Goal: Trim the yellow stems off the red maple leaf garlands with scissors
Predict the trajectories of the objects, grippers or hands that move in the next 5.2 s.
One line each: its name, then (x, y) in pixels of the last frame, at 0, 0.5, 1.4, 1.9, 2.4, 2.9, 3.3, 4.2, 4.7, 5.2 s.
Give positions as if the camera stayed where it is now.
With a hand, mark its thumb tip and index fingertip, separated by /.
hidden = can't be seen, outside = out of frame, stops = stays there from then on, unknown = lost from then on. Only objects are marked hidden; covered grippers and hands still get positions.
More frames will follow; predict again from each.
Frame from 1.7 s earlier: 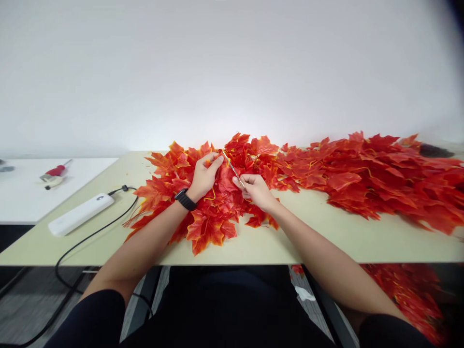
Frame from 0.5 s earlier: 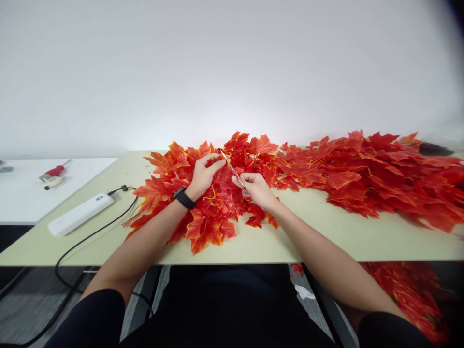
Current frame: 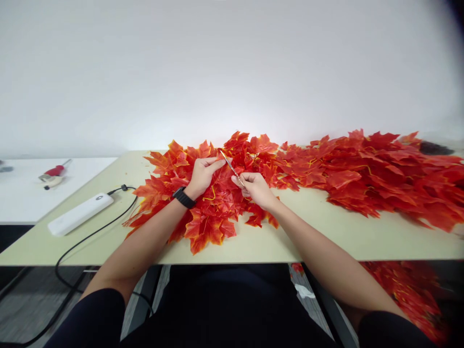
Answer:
small metal scissors: (235, 173) (235, 173) (245, 158) (261, 136) (262, 94) (239, 133) (248, 157) (235, 169) stops
left hand: (227, 161)/(230, 158) (227, 161)/(229, 160) (239, 176)/(230, 185) (230, 162)/(233, 165) (225, 155)/(222, 163) (229, 163)/(219, 156) (232, 162)/(224, 166) (222, 155)/(215, 160) (226, 156)/(219, 162) (225, 157)/(219, 162)
right hand: (231, 177)/(249, 186) (231, 177)/(249, 187) (238, 173)/(251, 177) (249, 148)/(262, 155) (259, 103)/(262, 105) (233, 144)/(246, 153) (240, 165)/(255, 174) (230, 180)/(250, 185) stops

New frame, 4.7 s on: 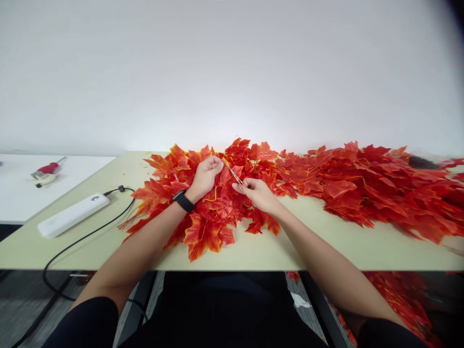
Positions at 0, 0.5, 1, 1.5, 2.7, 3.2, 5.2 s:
small metal scissors: (236, 177) (236, 177) (237, 178) (237, 178) (236, 178) (236, 178) (245, 168)
left hand: (229, 163)/(221, 168) (228, 163)/(221, 168) (230, 165)/(222, 169) (230, 167)/(225, 172) (230, 169)/(231, 166) (229, 170)/(229, 169) (240, 181)/(223, 189)
right hand: (231, 186)/(250, 192) (231, 186)/(249, 192) (231, 186)/(250, 193) (232, 186)/(250, 193) (231, 188)/(250, 194) (231, 188)/(251, 193) (238, 180)/(250, 184)

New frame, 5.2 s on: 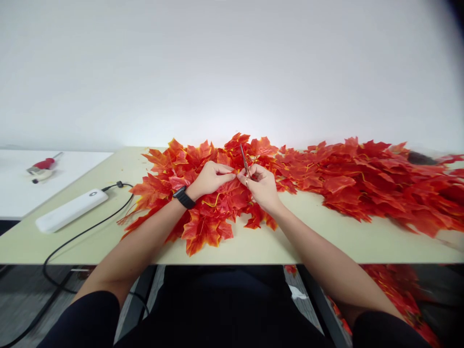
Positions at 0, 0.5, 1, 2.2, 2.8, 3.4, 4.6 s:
small metal scissors: (245, 162) (288, 94) (293, 106) (295, 150) (294, 151) (292, 152) (291, 153)
left hand: (239, 176)/(222, 184) (235, 169)/(237, 168) (236, 164)/(237, 170) (222, 248)/(235, 230) (244, 255)/(248, 241) outside/(262, 309) (137, 206)/(132, 212)
right hand: (238, 175)/(250, 179) (274, 119)/(283, 121) (284, 119)/(289, 120) (284, 161)/(293, 168) (283, 162)/(293, 168) stops

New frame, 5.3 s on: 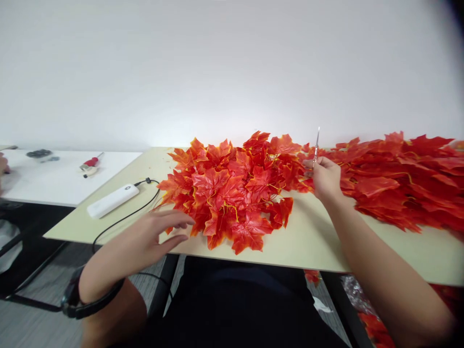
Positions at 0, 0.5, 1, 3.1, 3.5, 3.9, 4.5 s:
small metal scissors: (316, 150) (316, 150) (315, 150) (323, 149) (316, 146) (312, 149) (284, 159)
left hand: (185, 233)/(194, 225) (190, 217)/(200, 199) (192, 205)/(198, 206) unknown
right hand: (305, 162)/(315, 168) (304, 162)/(315, 168) (302, 160)/(315, 169) (307, 158)/(321, 168) (302, 159)/(314, 168) (296, 160)/(310, 170) (272, 175)/(273, 174)

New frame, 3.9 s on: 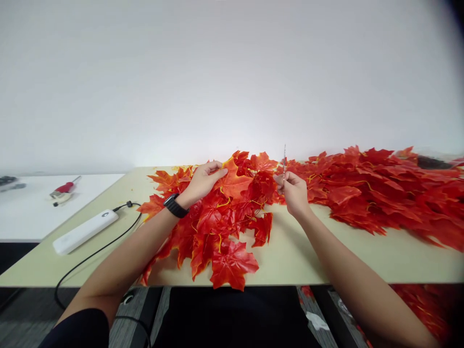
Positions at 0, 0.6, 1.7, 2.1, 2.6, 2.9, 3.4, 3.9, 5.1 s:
small metal scissors: (284, 166) (260, 178) (244, 176) (244, 176) (253, 172) (254, 172) (258, 169) (252, 170) (248, 173)
left hand: (230, 170)/(225, 174) (248, 183)/(244, 174) (224, 174)/(222, 177) (229, 186)/(229, 183) (230, 189)/(227, 186) (229, 187)/(226, 186) (227, 185)/(224, 189) (226, 195)/(225, 165) (226, 185)/(219, 191)
right hand: (272, 177)/(285, 185) (250, 193)/(253, 191) (234, 182)/(247, 192) (234, 188)/(246, 194) (238, 188)/(245, 185) (240, 187)/(253, 190) (244, 183)/(257, 186) (240, 186)/(254, 188) (240, 184)/(253, 191)

